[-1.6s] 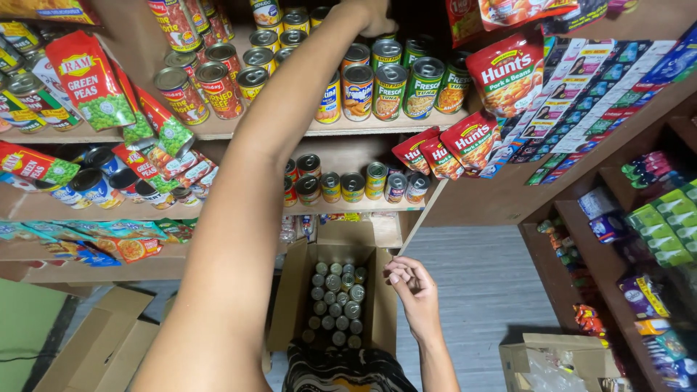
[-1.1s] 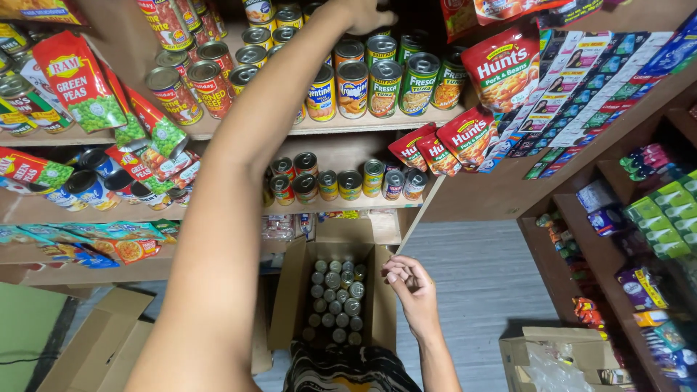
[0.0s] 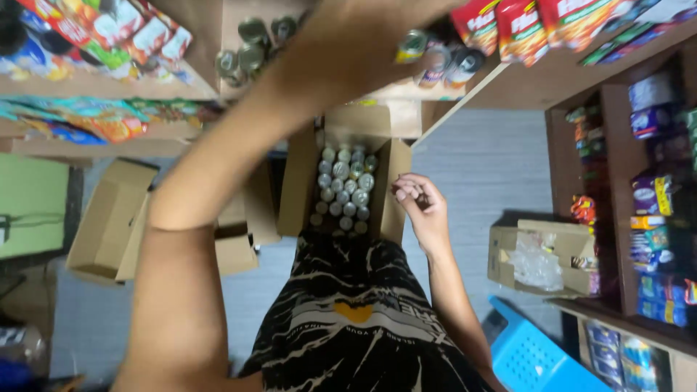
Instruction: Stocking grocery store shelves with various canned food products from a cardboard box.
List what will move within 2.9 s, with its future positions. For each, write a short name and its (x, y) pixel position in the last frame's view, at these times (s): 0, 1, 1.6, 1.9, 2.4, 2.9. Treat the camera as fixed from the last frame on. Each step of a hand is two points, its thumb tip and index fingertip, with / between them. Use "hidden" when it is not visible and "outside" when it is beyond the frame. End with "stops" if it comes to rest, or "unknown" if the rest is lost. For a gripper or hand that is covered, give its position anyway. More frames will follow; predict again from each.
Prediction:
left hand: (421, 90)/(443, 26) (339, 225)/(337, 212) (336, 217)/(337, 210) (342, 219)/(335, 207) (332, 188)/(334, 185) (341, 190)/(341, 172)
right hand: (400, 192)/(401, 178) (365, 229)/(363, 222) (375, 241)/(373, 234) (370, 228)/(369, 220) (355, 215)/(360, 190) (372, 204)/(366, 192)

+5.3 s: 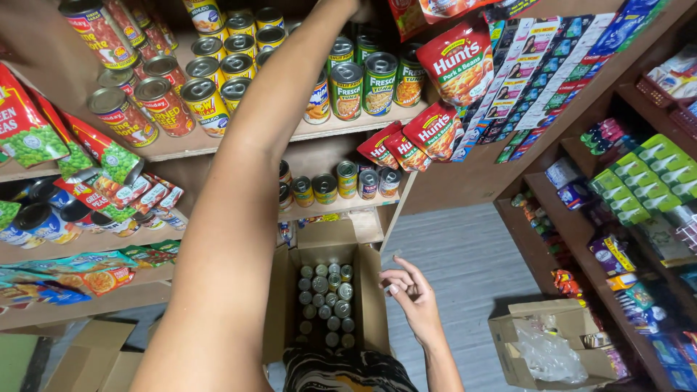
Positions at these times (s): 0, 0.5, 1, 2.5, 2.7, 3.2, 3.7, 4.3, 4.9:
short yellow-label can: (345, 292) (345, 292) (345, 292) (346, 295) (346, 296) (344, 292) (340, 296) (339, 306) (336, 294)
short yellow-label can: hidden hidden hidden hidden hidden hidden (336, 293) (328, 312) (313, 304)
right hand: (390, 288)/(394, 259) (380, 292)/(381, 265) (361, 305)/(359, 287) (335, 304)/(359, 287) (335, 304)/(359, 287) (336, 300)/(350, 287) (332, 303)/(348, 290) (338, 315)/(343, 296) (339, 294)/(334, 280)

